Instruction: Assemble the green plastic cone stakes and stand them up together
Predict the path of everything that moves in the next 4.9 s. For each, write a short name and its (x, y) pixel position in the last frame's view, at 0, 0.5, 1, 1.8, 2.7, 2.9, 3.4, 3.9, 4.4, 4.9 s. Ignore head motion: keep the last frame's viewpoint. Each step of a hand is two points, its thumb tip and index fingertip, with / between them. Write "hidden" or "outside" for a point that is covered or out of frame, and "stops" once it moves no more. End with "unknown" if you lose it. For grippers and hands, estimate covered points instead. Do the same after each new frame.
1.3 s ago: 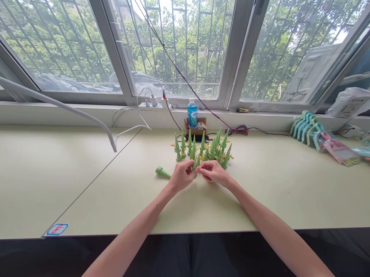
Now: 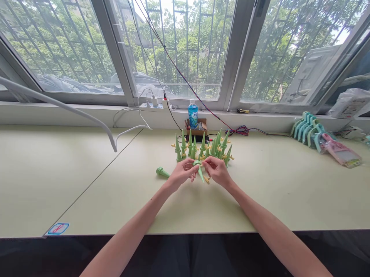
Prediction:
left hand: (200, 166)/(198, 165) (203, 170)/(198, 164) (192, 158)/(198, 181) (202, 166)/(200, 176) (200, 171)/(202, 165) (200, 167)/(200, 161) (199, 162)/(199, 176) (202, 169)/(201, 171) (202, 170)/(201, 165) (196, 159)/(198, 176)

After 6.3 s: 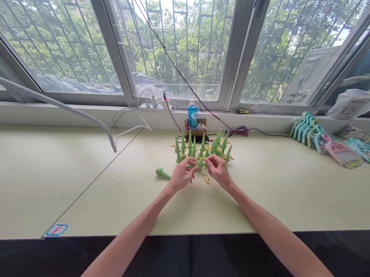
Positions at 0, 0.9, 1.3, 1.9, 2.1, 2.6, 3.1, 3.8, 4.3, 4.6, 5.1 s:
left hand: (199, 166)/(198, 163) (201, 168)/(196, 169) (201, 170)/(198, 166) (193, 157)/(193, 175) (197, 160)/(199, 178) (202, 169)/(196, 176) (201, 172)/(203, 170) (201, 167)/(199, 176) (203, 173)/(199, 172) (200, 171)/(202, 167) (197, 163)/(194, 169)

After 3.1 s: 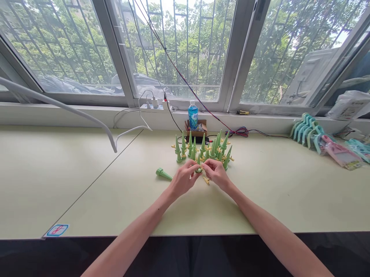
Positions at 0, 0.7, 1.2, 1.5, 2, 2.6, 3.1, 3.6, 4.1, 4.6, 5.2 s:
left hand: (201, 173)/(204, 171) (201, 168)/(199, 177) (204, 174)/(199, 172) (200, 172)/(202, 168) (198, 163)/(194, 170) (200, 166)/(199, 170) (200, 170)/(202, 167) (200, 168)/(200, 162) (200, 165)/(199, 177) (202, 171)/(201, 167) (201, 168)/(198, 164)

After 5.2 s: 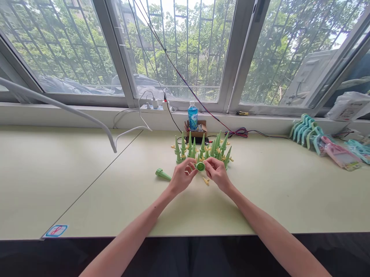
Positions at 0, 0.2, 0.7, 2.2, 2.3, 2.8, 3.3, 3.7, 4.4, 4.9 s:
small yellow drip valve: (204, 162) (204, 162) (201, 165) (200, 167) (200, 167) (200, 166) (199, 172) stops
left hand: (200, 169)/(197, 165) (198, 163)/(198, 174) (199, 168)/(197, 175) (201, 170)/(196, 178) (201, 170)/(196, 178) (201, 169)/(196, 175) (199, 167)/(201, 173) (199, 168)/(202, 174) (199, 167)/(198, 175) (196, 169)/(195, 172)
right hand: (204, 162)/(206, 168) (205, 162)/(206, 167) (202, 165)/(205, 170) (201, 167)/(204, 172) (201, 167)/(205, 172) (201, 165)/(204, 171) (195, 174)/(203, 175) (195, 174)/(203, 177) (194, 174)/(202, 176) (201, 168)/(205, 173)

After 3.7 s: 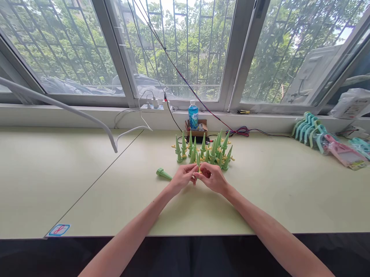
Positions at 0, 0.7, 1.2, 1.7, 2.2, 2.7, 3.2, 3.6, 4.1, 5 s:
small yellow drip valve: hidden hidden hidden hidden hidden hidden (185, 159) (196, 166) (199, 168) (201, 162)
green plastic cone stake: (193, 155) (193, 155) (193, 155) (193, 155) (193, 155) (193, 155) (193, 155) (193, 155) (193, 155) (192, 164)
left hand: (200, 167)/(204, 174) (200, 166)/(199, 174) (197, 169)/(196, 172) (197, 165)/(194, 172) (188, 167)/(186, 172) (185, 171)/(186, 176) (188, 159)/(186, 165) (196, 166)/(194, 168) stops
right hand: (196, 174)/(204, 176) (195, 173)/(203, 175) (202, 168)/(206, 172) (204, 167)/(208, 173) (200, 168)/(209, 176) (196, 175)/(201, 178) (197, 174)/(197, 174) (199, 170)/(198, 170) (200, 170)/(199, 170) (203, 166)/(204, 166)

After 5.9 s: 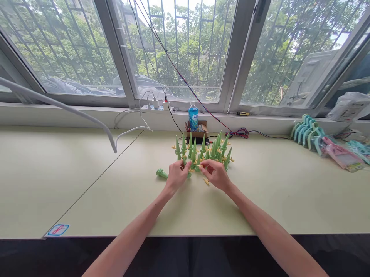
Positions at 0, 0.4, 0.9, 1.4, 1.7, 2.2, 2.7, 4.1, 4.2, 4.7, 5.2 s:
small yellow drip valve: (201, 167) (195, 171) (195, 172) (195, 172) stops
left hand: (191, 161)/(184, 171) (191, 161)/(184, 171) (193, 162)/(185, 173) (196, 163)/(187, 173) (196, 164)/(187, 173) (197, 164)/(192, 172) (196, 163)/(191, 172) (198, 167)/(195, 170) stops
right hand: (201, 168)/(201, 168) (199, 171)/(199, 172) (197, 172)/(197, 173) (196, 174)/(196, 173) (196, 174)/(196, 174) (197, 172)/(201, 178) (196, 175)/(197, 175) (198, 172)/(203, 178) (197, 173)/(201, 177) stops

